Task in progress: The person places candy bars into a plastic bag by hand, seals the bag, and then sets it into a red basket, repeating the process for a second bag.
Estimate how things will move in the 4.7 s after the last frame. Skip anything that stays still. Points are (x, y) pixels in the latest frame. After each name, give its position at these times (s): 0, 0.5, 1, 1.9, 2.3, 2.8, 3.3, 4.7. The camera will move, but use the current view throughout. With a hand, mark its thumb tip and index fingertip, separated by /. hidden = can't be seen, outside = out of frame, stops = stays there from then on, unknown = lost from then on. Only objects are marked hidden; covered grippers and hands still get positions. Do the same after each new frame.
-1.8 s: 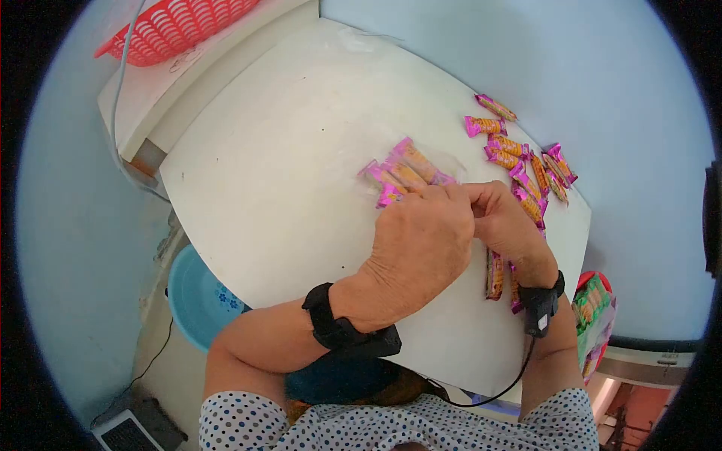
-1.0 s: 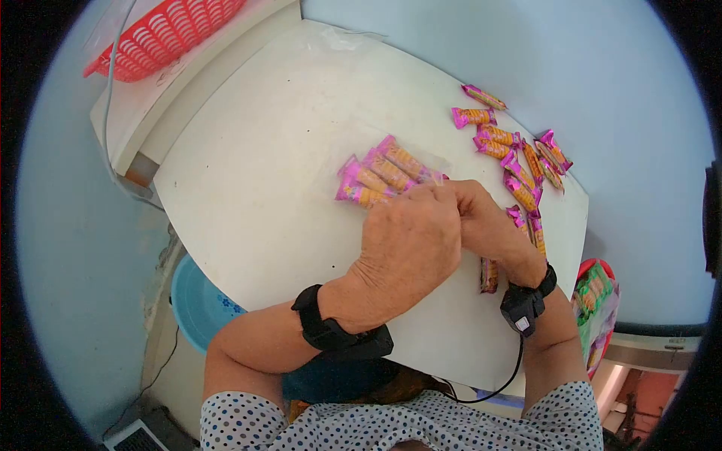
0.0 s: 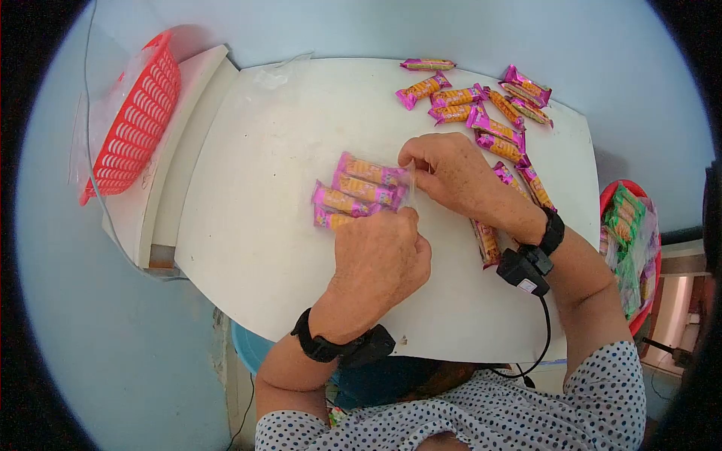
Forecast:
pink and orange candy bar: (486, 240) (486, 240) (486, 240) (486, 240) (486, 240) (486, 240) (486, 240) (441, 205)
left hand: (411, 236)/(400, 240) (411, 236)/(402, 239) (414, 234)/(407, 239) (417, 236)/(409, 238) (415, 232)/(407, 239) (415, 233)/(407, 238) (416, 229)/(409, 232) (414, 209)/(407, 216)
right hand: (413, 174)/(409, 165) (419, 192)/(400, 162) (421, 181)/(412, 162) (410, 198)/(385, 165) (425, 173)/(422, 165) (421, 174)/(425, 165) (435, 176)/(433, 151) (451, 193)/(449, 197)

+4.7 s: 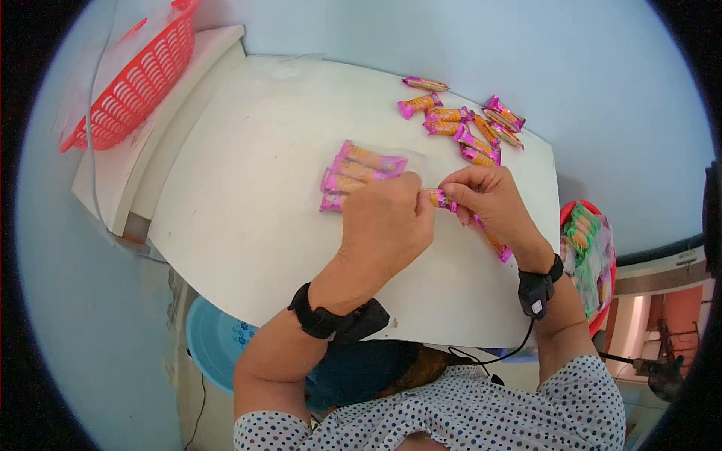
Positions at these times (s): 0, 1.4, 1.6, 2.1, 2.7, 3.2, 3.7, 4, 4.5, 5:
pink and orange candy bar: (493, 239) (493, 239) (493, 239) (469, 214) (429, 201) hidden hidden hidden hidden hidden
pink and orange candy bar: (489, 190) (489, 190) (489, 190) (489, 190) (489, 190) (489, 190) (487, 198) (463, 193) (424, 182) (362, 180)
left hand: (417, 196)/(410, 202) (409, 197)/(404, 189) (408, 197)/(403, 192) (410, 199)/(405, 192) (413, 193)/(409, 183) (415, 192)/(411, 184) stops
right hand: (447, 187)/(442, 192) (442, 195)/(436, 193) (505, 226)/(509, 225) (485, 224)/(495, 221) (416, 181)/(409, 187) (394, 194)/(376, 179) (499, 218)/(505, 211) (477, 214)/(484, 200) (423, 182)/(417, 178) (403, 196)/(387, 186)

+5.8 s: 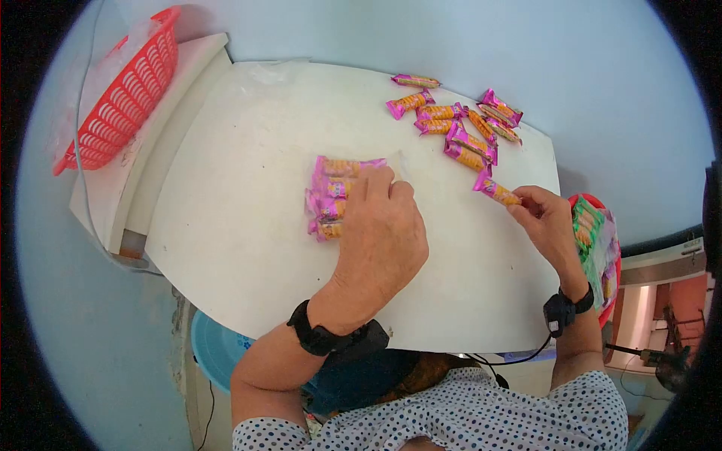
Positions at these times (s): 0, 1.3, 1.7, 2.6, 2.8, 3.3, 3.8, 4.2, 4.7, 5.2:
clear plastic zip bag of candy bars: (351, 195) (350, 194) (355, 194) (376, 187) (381, 194) (393, 197) (396, 205) (385, 229) (379, 240) (363, 234)
pink and orange candy bar: (499, 192) (357, 161) (369, 159) hidden hidden hidden hidden hidden hidden hidden
left hand: (405, 206)/(403, 193) (414, 203)/(414, 193) (418, 202)/(418, 189) (424, 211)/(415, 212) (430, 222)/(427, 207) (426, 251)/(430, 225) (417, 259)/(419, 255) (398, 282)/(398, 279) (402, 302)/(400, 293) (335, 259)/(301, 231)
right hand: (512, 208)/(515, 196) (406, 167)/(404, 150) (405, 166)/(404, 146) (411, 161)/(399, 154) (412, 159)/(399, 149) (416, 155)/(400, 151) (422, 166)/(404, 163) (420, 198)/(402, 189) (418, 199)/(404, 198) (403, 222)/(378, 195)

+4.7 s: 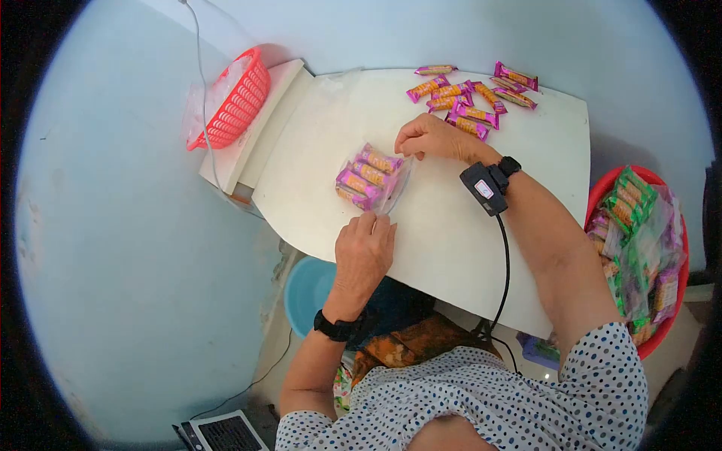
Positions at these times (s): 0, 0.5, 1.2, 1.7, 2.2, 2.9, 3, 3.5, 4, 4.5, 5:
left hand: (390, 231)/(385, 220) (344, 192)/(330, 177) (344, 192)/(334, 174) (343, 195)/(336, 173) (364, 176)/(363, 154) (369, 180)/(370, 164) (369, 180)/(368, 164) (380, 181)/(372, 160) stops
right hand: (406, 155)/(402, 156) (403, 174)/(387, 156) (400, 182)/(386, 158) (389, 178)/(384, 160) (393, 176)/(386, 167) (393, 168)/(397, 164) (393, 167)/(398, 164) (412, 171)/(419, 156) (503, 71)/(508, 71) (504, 75)/(505, 74) (479, 115)/(494, 110)

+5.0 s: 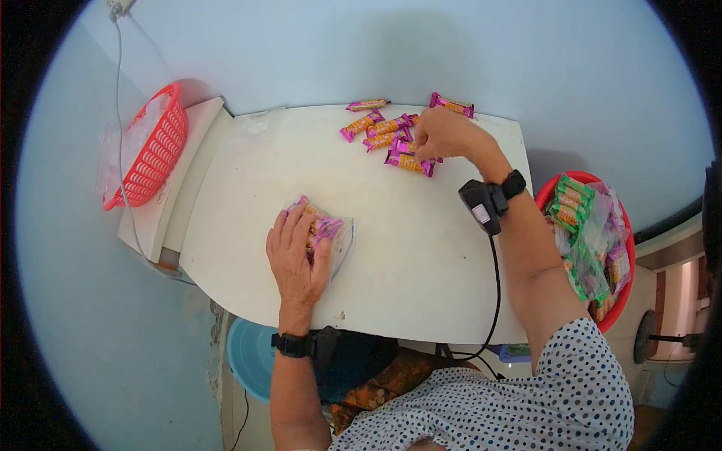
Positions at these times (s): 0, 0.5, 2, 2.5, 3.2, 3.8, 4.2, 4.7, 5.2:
clear plastic zip bag of candy bars: (319, 235) (318, 234) (317, 239) (313, 246) (309, 244) (315, 248) (321, 246) (334, 249) (335, 248)
pink and orange candy bar: (410, 163) (410, 163) (393, 195) (394, 222) (362, 249) (355, 237) (355, 234) (350, 234) (344, 226)
left hand: (325, 238)/(312, 215) (321, 238)/(312, 217) (326, 243)/(313, 214) (348, 266)/(333, 240) (332, 250)/(327, 249) (352, 260)/(348, 259) (350, 261)/(347, 249) (317, 238)/(317, 213) (319, 244)/(315, 210)
right hand: (423, 152)/(438, 145) (402, 136)/(405, 133) (401, 209)/(408, 207) (409, 234)/(411, 220) (375, 259)/(379, 245) (359, 247)/(360, 233) (357, 239)/(364, 233) (374, 255)/(361, 239) (359, 243)/(369, 234)

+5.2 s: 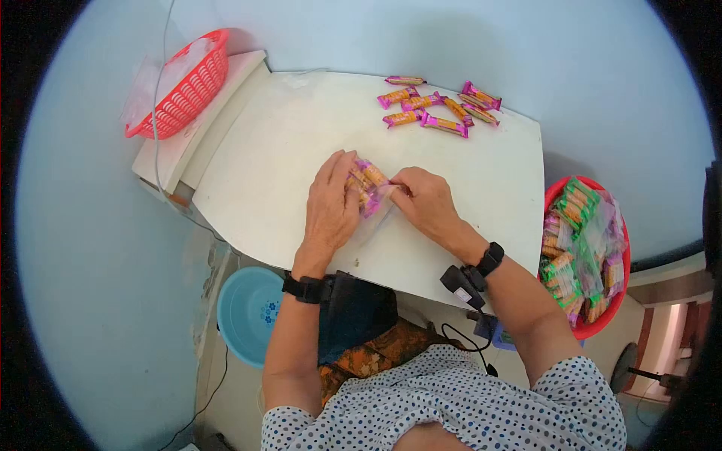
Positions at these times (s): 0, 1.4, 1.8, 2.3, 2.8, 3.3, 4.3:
clear plastic zip bag of candy bars: (363, 193) (368, 197) (368, 196) (378, 197) (388, 201) (393, 219) (405, 229)
left hand: (349, 187)/(352, 154) (356, 187)/(368, 163) (370, 193)/(375, 165) (386, 225)/(381, 180) (376, 245)/(387, 215) (345, 231)/(360, 215) (359, 226)/(355, 205)
right hand: (387, 191)/(396, 186) (384, 202)/(396, 187) (395, 188)/(403, 181) (415, 190)/(409, 180) (418, 191)/(416, 188) (428, 222)/(426, 201) (440, 193)/(434, 197)

